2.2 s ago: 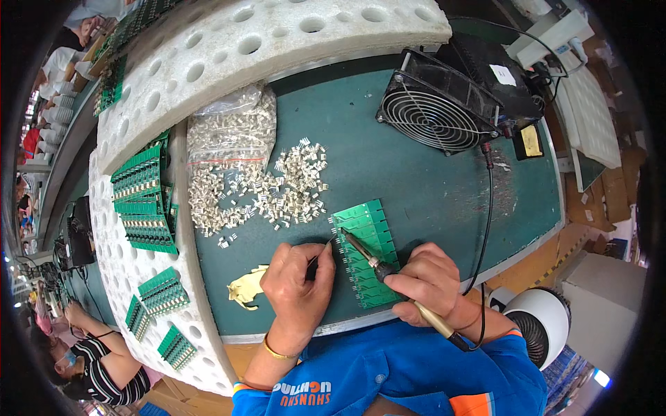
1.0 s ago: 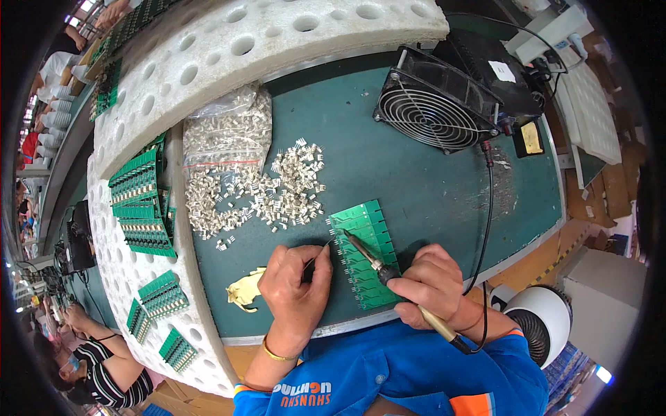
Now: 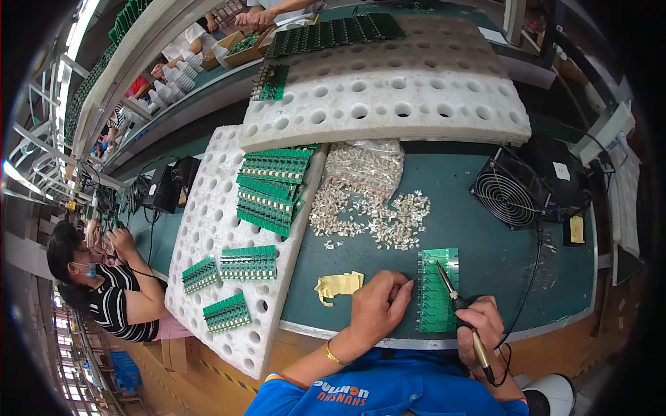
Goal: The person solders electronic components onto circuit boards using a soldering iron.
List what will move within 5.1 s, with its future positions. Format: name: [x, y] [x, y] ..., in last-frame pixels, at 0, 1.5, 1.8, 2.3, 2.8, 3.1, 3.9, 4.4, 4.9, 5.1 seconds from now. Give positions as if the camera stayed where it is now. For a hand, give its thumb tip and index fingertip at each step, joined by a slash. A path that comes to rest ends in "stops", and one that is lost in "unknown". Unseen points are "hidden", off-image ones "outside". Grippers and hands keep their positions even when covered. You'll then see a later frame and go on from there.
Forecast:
right hand: [454, 331]/[460, 312] [458, 321]/[462, 310] [456, 321]/[460, 311] [457, 315]/[460, 308] [456, 314]/[459, 308] [455, 313]/[458, 308] [453, 317]/[457, 309] [446, 327]/[455, 314] stops

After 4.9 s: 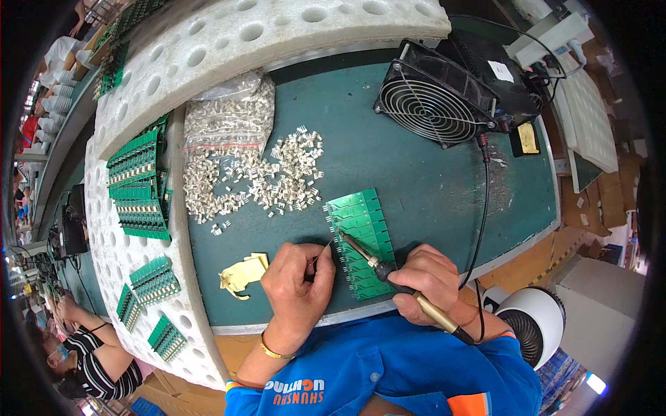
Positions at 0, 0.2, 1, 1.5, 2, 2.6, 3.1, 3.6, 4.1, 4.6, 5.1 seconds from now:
right hand: [384, 297]/[393, 275] [387, 298]/[395, 275] [399, 294]/[401, 278] [397, 293]/[400, 279] [396, 292]/[398, 277] [393, 297]/[398, 276] [391, 306]/[397, 283] [384, 321]/[393, 288] [392, 316]/[399, 289] [388, 314]/[394, 286] [384, 318]/[392, 289]

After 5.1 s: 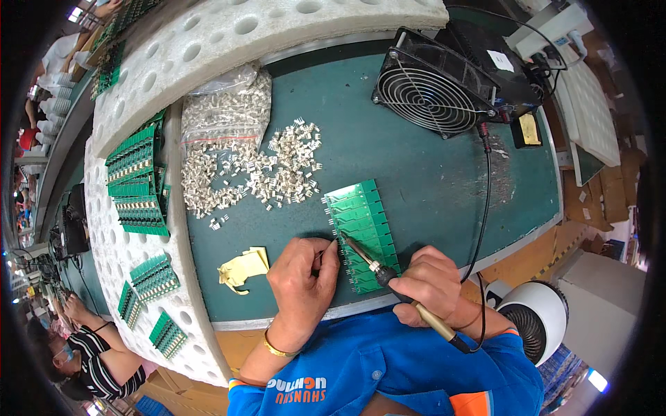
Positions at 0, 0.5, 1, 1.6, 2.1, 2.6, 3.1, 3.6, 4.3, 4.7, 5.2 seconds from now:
thin solder wire: [336, 239] [322, 247] [325, 244] [325, 245] [325, 245] [331, 247] [335, 246] [336, 248] stops
left hand: [330, 245]/[326, 250] [314, 253]/[310, 258] [318, 251]/[312, 257] [316, 253]/[310, 258] [317, 252]/[311, 258] [323, 253]/[320, 257] [327, 251]/[324, 255] [330, 254]/[328, 257] stops
right hand: [385, 312]/[393, 282] [394, 307]/[400, 278] [393, 297]/[398, 275] [397, 298]/[402, 277] [393, 297]/[396, 276] [407, 300]/[408, 282] [403, 295]/[404, 280] [405, 288]/[406, 276] [403, 291]/[404, 279] [397, 300]/[401, 285] [385, 316]/[395, 293]

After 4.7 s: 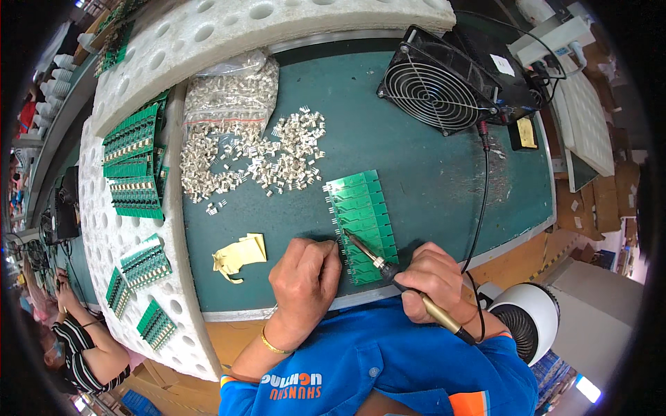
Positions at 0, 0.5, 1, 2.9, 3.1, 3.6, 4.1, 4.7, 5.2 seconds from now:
gold and black soldering iron: [406, 285] [401, 291] [400, 294] [406, 273] [403, 276] [401, 278] [403, 277] [406, 277] [422, 264]
thin solder wire: [338, 240] [338, 240] [338, 240] [326, 244] stops
right hand: [396, 291]/[400, 276] [383, 308]/[394, 285] [382, 312]/[392, 287] [396, 275]/[401, 263] [392, 278]/[398, 266] [390, 282]/[398, 270] [391, 281]/[398, 269] [393, 283]/[400, 270] [411, 267]/[418, 256]

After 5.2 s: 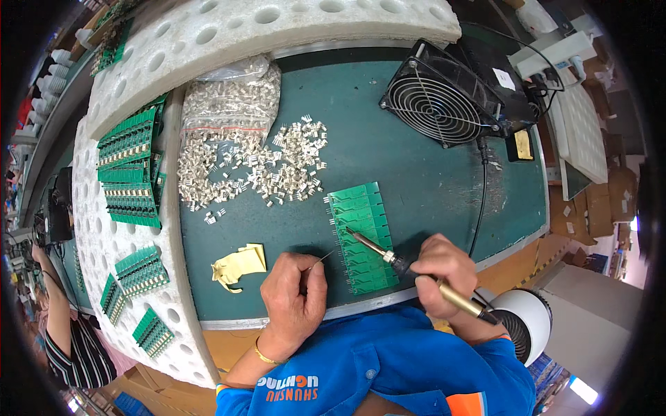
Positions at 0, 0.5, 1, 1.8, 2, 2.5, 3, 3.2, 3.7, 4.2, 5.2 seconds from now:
gold and black soldering iron: [419, 275] [431, 246] [428, 242] [426, 230] [427, 228] [437, 234] [439, 245] [415, 266] [409, 280] [410, 281] [409, 290]
thin solder wire: [326, 256] [344, 261] [348, 263] [274, 313] [275, 314] [274, 312] [334, 274] [362, 287] [388, 306] [386, 298] [369, 314]
left hand: [316, 262]/[315, 266] [336, 265]/[331, 262] [344, 268]/[336, 259] [360, 283]/[360, 258] [360, 283]/[360, 258] [357, 282]/[358, 257] [325, 281]/[324, 279] [347, 290]/[347, 288] [380, 303]/[382, 301] [371, 305]/[375, 295] [351, 324]/[348, 321]
right hand: [408, 277]/[415, 267] [420, 261]/[422, 245] [419, 259]/[418, 242] [417, 247]/[411, 230] [417, 244]/[411, 229] [425, 246]/[423, 231] [455, 263]/[435, 247] [411, 295]/[403, 268] [389, 302]/[403, 282] [393, 294]/[408, 285] [391, 302]/[404, 291]

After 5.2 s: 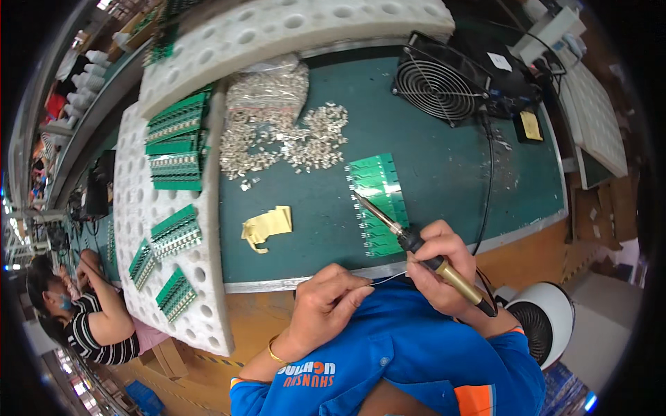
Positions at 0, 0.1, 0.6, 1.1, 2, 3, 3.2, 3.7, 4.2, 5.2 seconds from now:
gold and black soldering iron: [424, 253] [430, 248] [430, 266] [427, 263] [423, 262] [423, 261] [424, 263] [423, 263] [421, 271] [418, 270]
thin solder wire: [386, 279] [388, 274] [348, 248] [354, 242] [354, 243] stops
left hand: [369, 291]/[367, 288] [364, 285]/[361, 284] [338, 261]/[337, 264] [345, 256]/[344, 259] [346, 255]/[344, 259] stops
right hand: [408, 267]/[418, 251] [412, 266]/[422, 248] [426, 289]/[423, 255] [414, 271]/[418, 257] [409, 270]/[413, 257] [409, 274]/[414, 253] [411, 278]/[415, 256] [410, 280]/[413, 256] [405, 292]/[411, 262] [404, 297]/[409, 263]

